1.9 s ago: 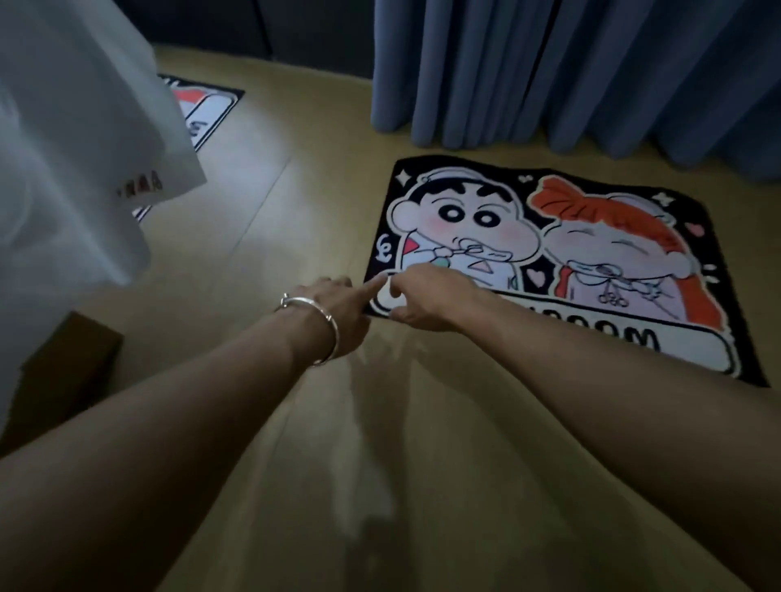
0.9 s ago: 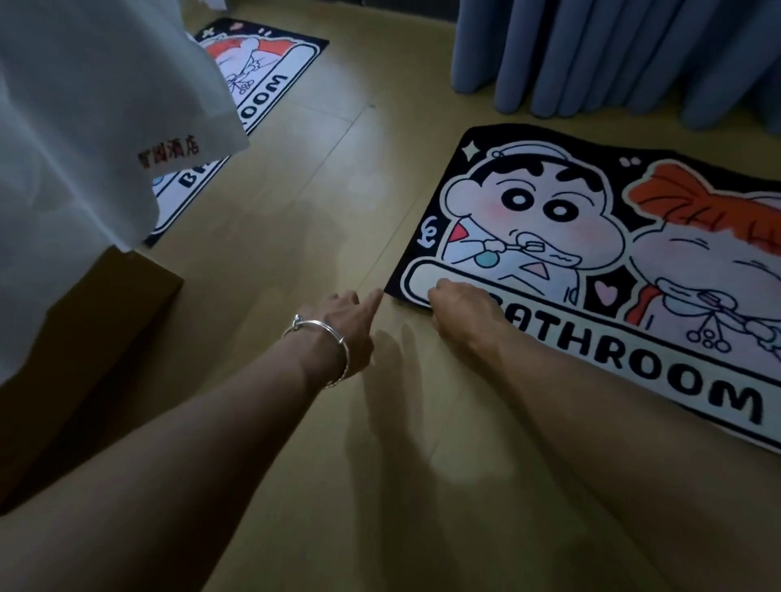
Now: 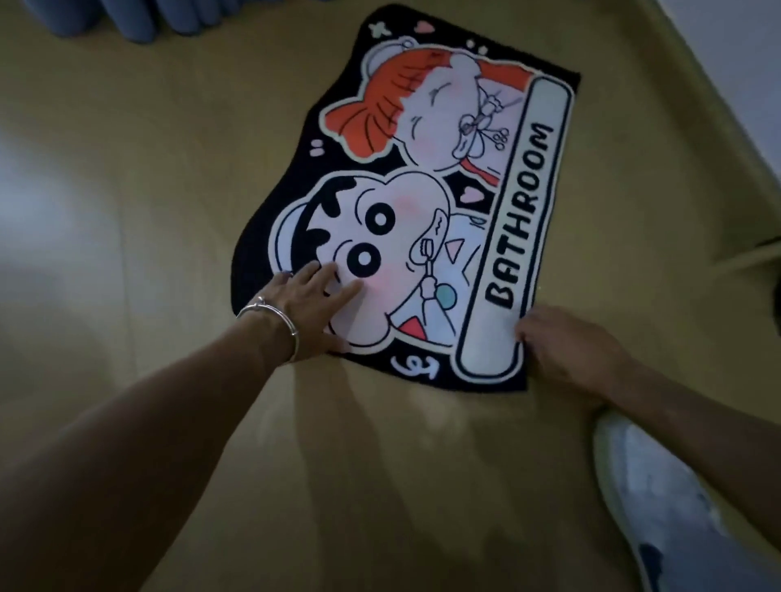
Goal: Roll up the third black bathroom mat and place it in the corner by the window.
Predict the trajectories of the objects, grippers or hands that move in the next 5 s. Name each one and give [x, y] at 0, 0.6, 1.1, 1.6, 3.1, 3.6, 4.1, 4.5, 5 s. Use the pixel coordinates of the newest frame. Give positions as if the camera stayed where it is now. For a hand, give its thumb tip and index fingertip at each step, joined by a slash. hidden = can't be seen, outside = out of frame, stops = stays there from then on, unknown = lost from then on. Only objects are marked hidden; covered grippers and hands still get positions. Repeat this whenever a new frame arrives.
black cartoon bathroom mat: [421, 201] [440, 211] [429, 233] [432, 239] [428, 254] [435, 260] [432, 261] stops
left hand: [351, 335]/[362, 266] [412, 346]/[411, 342] [415, 369]/[414, 355] [414, 394]/[410, 363] [416, 375]/[410, 372] [427, 382]/[429, 366] [425, 385]/[431, 366] [428, 386]/[427, 370] [430, 384]/[423, 375]
right hand: [524, 343]/[513, 341] [511, 331]/[506, 337] [450, 368]/[436, 359] [439, 369]/[433, 358] [440, 402]/[434, 388] [450, 399]/[444, 394] [446, 402]/[441, 395] [446, 400]/[441, 391] [447, 398]/[445, 382]

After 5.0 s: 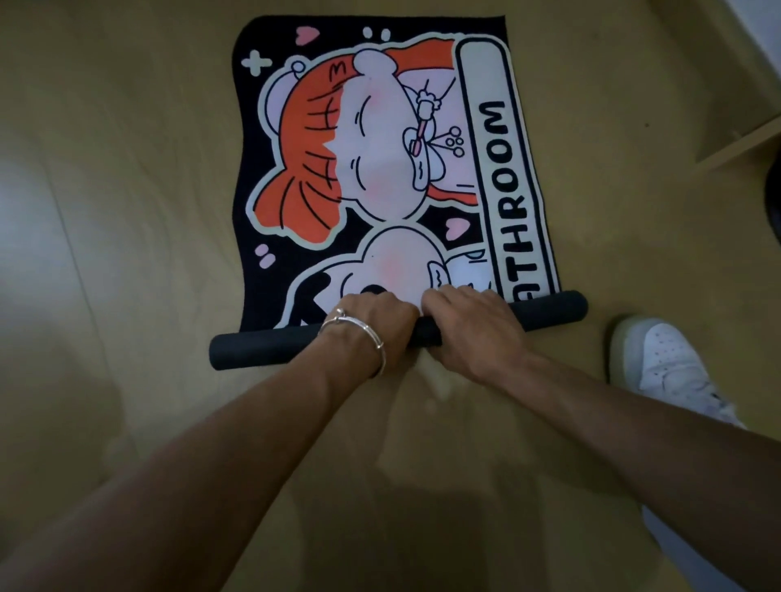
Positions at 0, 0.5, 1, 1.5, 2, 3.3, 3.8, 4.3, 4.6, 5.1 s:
black cartoon bathroom mat: [390, 195] [394, 194] [397, 199] [391, 204] [387, 216] [388, 239] [380, 246] [384, 254] [372, 265] [387, 257]
left hand: [410, 323]/[403, 315] [413, 335]/[413, 317] [423, 324]/[418, 301] [410, 326]/[400, 314] [421, 336]/[411, 311] [429, 337]/[419, 303] [426, 344]/[412, 315] [428, 346]/[415, 303] [420, 342]/[409, 302] [407, 317]/[411, 281]
right hand: [430, 334]/[425, 318] [431, 332]/[426, 319] [435, 334]/[429, 322] [434, 332]/[425, 312] [430, 335]/[423, 315] [437, 343]/[428, 314] [439, 349]/[430, 315] [426, 352]/[419, 315] stops

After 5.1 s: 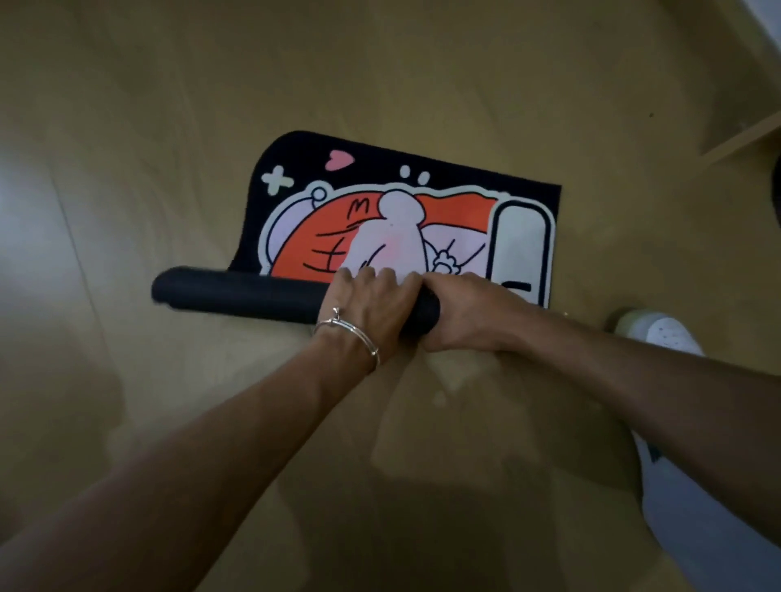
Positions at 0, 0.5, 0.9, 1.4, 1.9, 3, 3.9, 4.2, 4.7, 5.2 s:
black cartoon bathroom mat: [384, 250] [372, 265] [369, 279] [358, 286] [351, 301] [363, 300] [404, 107] [398, 40] [367, 25] outside
left hand: [404, 310]/[408, 274] [425, 326]/[404, 292] [420, 329]/[400, 286] [402, 310]/[396, 269] [412, 322]/[396, 273] [422, 312]/[420, 257] [401, 41]/[394, 80] outside/[364, 19] [342, 1]/[303, 44] outside
right hand: [418, 343]/[415, 307] [420, 332]/[415, 291] [415, 332]/[407, 290] [405, 332]/[406, 295] [408, 325]/[405, 282] [425, 341]/[415, 296] [409, 85]/[356, 48] [381, 6]/[344, 50] [330, 67]/[320, 25] [456, 14]/outside

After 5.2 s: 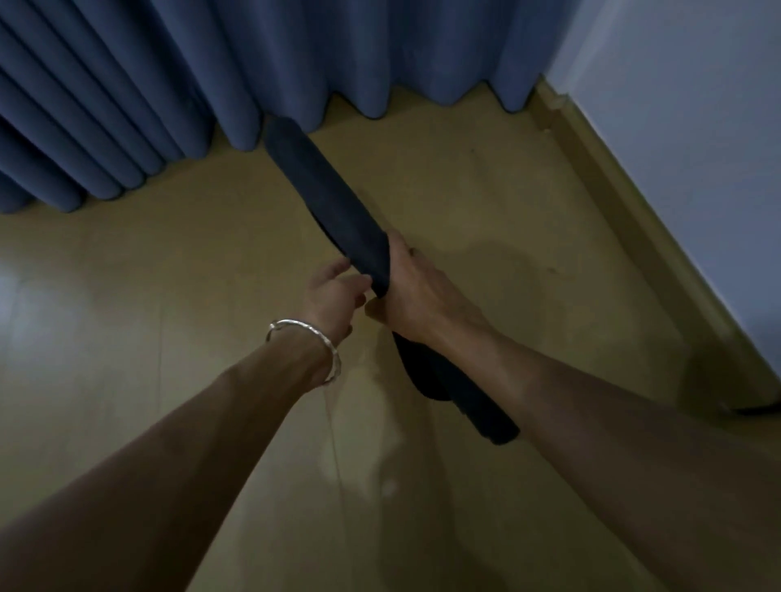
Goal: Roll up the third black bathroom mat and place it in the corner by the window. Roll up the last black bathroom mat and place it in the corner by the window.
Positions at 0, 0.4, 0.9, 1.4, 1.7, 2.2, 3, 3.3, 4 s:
black cartoon bathroom mat: [388, 281] [552, 263] [617, 256] [640, 260] [645, 260] [626, 254] [626, 254] [626, 254] hidden
left hand: [369, 277]/[354, 255] [457, 295]/[445, 284] [543, 310]/[520, 286] [574, 321]/[548, 296] [555, 323]/[536, 294] [302, 370]/[298, 313] unknown
right hand: [368, 296]/[383, 228] [538, 277]/[544, 221] [605, 279]/[615, 234] [619, 286]/[655, 238] [625, 285]/[659, 235] [309, 355]/[305, 321] unknown

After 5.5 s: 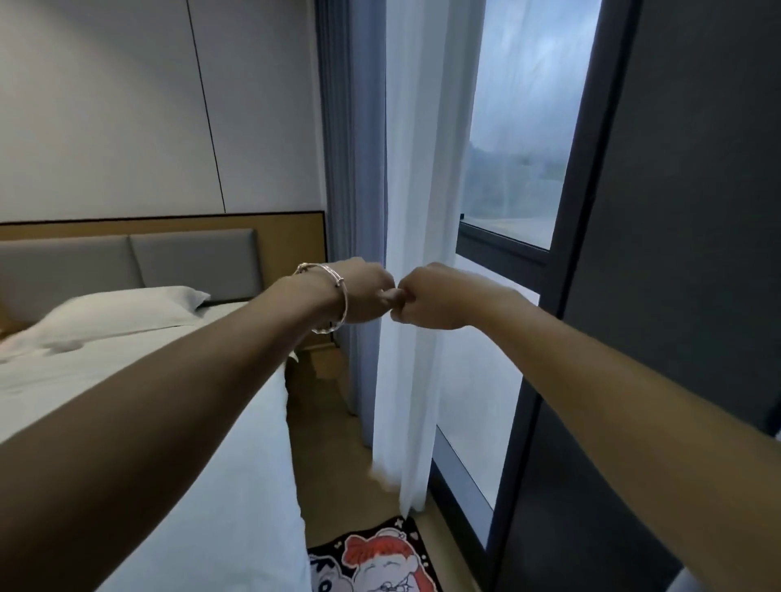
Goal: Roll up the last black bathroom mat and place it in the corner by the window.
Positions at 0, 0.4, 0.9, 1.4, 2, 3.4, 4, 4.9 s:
black cartoon bathroom mat: [366, 568] [366, 568] [366, 568] [366, 568] [366, 568] [351, 557] [351, 577] [350, 572]
left hand: [408, 292]/[385, 311] [409, 265]/[400, 283] [355, 324]/[351, 339] [362, 408]/[358, 422] [374, 586]/[371, 577] outside outside outside
right hand: [394, 306]/[410, 320] [404, 275]/[416, 284] [348, 333]/[353, 340] [365, 414]/[371, 418] [384, 586]/[380, 591] outside outside outside

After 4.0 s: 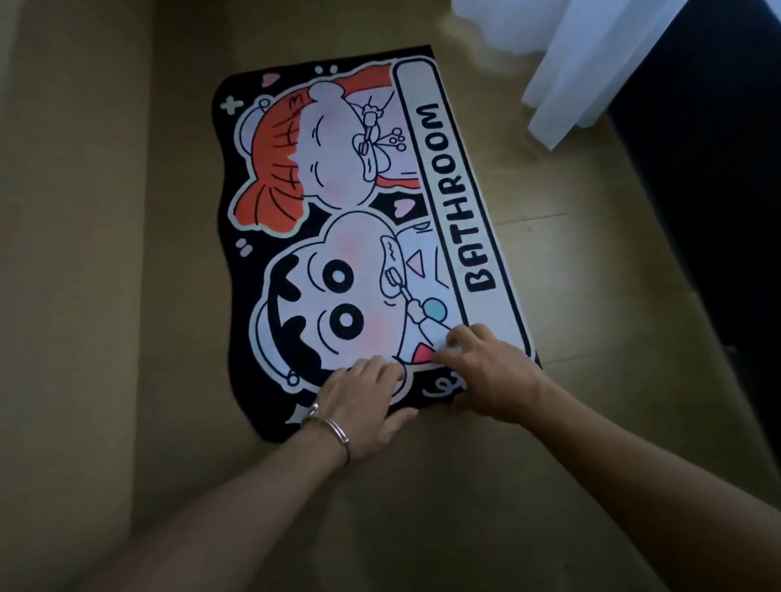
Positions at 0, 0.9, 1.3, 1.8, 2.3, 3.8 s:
black cartoon bathroom mat: [360, 232] [347, 211] [354, 216] [366, 255] [374, 258] [375, 287]
left hand: [420, 401]/[405, 371] [415, 349]/[396, 337] [405, 348]/[399, 341] [396, 380]/[403, 361] [382, 374]/[399, 350] [389, 400]/[399, 375]
right hand: [445, 391]/[425, 347] [425, 358]/[414, 341] [419, 355]/[422, 350] [423, 377]/[418, 366] [424, 377]/[418, 366] [435, 395]/[426, 380]

